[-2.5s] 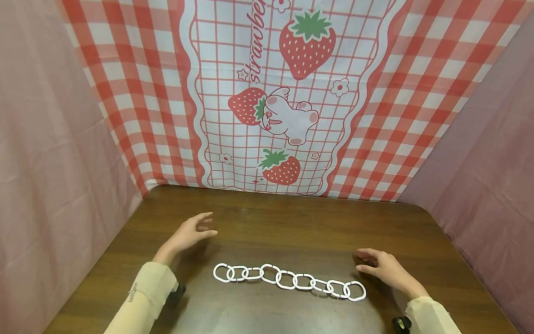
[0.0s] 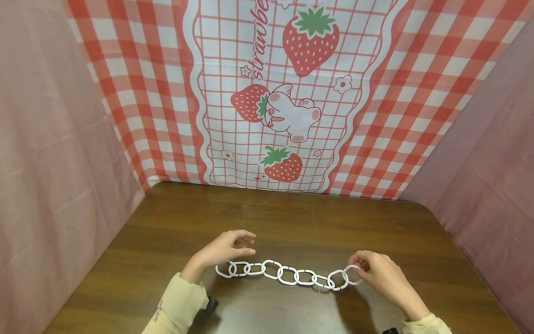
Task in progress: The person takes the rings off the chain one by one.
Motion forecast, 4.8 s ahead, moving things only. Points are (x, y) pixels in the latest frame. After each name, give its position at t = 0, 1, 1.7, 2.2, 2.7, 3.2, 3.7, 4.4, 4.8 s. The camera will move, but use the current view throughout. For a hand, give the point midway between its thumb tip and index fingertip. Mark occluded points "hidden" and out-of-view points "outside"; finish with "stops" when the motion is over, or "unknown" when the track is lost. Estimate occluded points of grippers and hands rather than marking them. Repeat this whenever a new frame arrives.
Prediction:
white plastic C-ring: (353, 275) (334, 255) (318, 245) (315, 241) (319, 236) (320, 236) (321, 237) (317, 240) (314, 240)
white plastic C-ring: (338, 280) (327, 265) (311, 256) (307, 254) (308, 251) (302, 246) (300, 244) (297, 241) (293, 237)
left hand: (261, 243) (294, 246) (313, 249) (321, 256) (315, 258) (307, 252) (299, 247) (296, 242) (292, 238)
right hand: (355, 266) (333, 248) (317, 238) (316, 235) (324, 227) (327, 225) (328, 227) (324, 230) (321, 233)

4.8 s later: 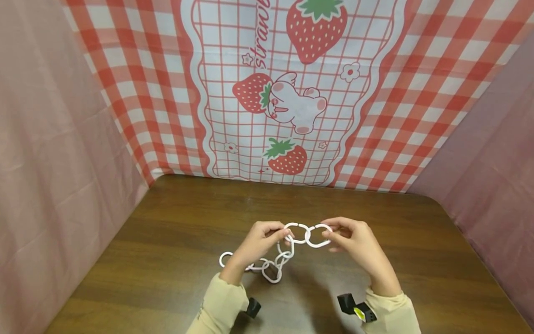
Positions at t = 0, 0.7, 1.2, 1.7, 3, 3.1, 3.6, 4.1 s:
white plastic C-ring: (297, 233) (298, 232) (300, 235) (302, 236) (305, 242) stops
left hand: (296, 234) (297, 233) (299, 235) (301, 237) (303, 242) stops

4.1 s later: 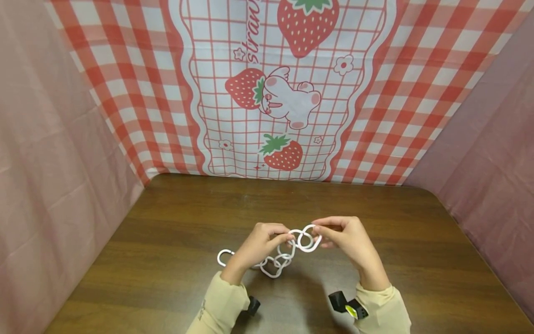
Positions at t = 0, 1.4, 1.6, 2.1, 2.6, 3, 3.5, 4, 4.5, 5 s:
white plastic C-ring: (310, 238) (311, 236) (311, 236) (310, 236) (309, 237) (311, 233) (312, 232) (317, 227) (324, 226) (329, 227)
right hand: (318, 225) (318, 224) (318, 224) (317, 224) (316, 225) (319, 220) (321, 220) (327, 216) (334, 214) (338, 217)

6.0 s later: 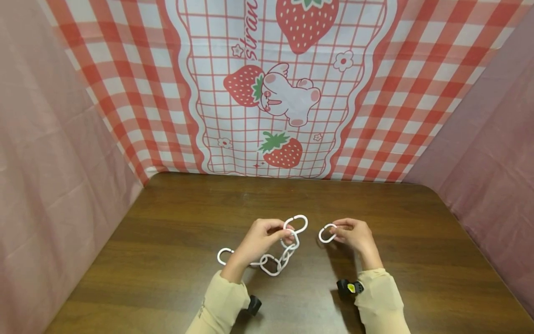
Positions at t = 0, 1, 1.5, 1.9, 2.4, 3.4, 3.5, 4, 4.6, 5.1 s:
white plastic C-ring: (295, 225) (295, 226) (296, 228) (296, 227) (296, 227) (301, 230) (300, 230) (302, 229) (305, 228) (309, 225)
right hand: (337, 227) (340, 233) (342, 233) (344, 233) (329, 219) (313, 226) (313, 225) (315, 224) (317, 223) (321, 222)

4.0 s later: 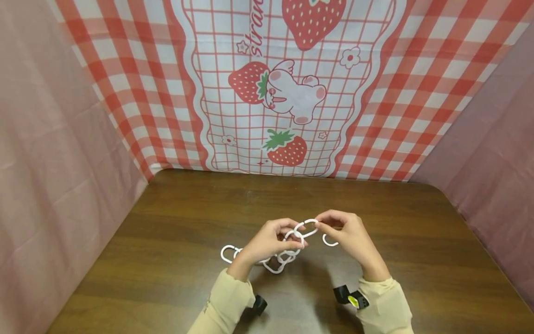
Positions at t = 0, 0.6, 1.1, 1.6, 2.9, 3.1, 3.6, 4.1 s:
white plastic ring chain: (278, 259) (276, 259) (271, 259) (268, 257) stops
white plastic C-ring: (306, 228) (309, 227) (313, 224) (316, 223) (319, 222) (319, 223) (317, 224) (314, 221)
left hand: (309, 238) (306, 237) (303, 231) (301, 231) (296, 221) (296, 221) (298, 223) (300, 224)
right hand: (319, 223) (321, 223) (325, 221) (328, 220) (331, 219) (330, 219) stops

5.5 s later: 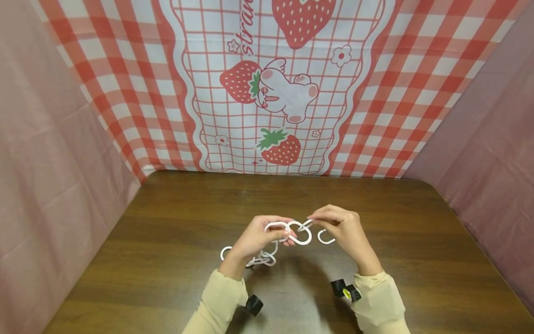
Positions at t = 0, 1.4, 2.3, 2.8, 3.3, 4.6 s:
white plastic C-ring: (307, 225) (314, 227) (310, 237) stops
left hand: (298, 228) (295, 225) (294, 225) (294, 225) (293, 224) (290, 218)
right hand: (315, 219) (323, 219) (318, 232) (319, 231) (320, 228) (306, 224)

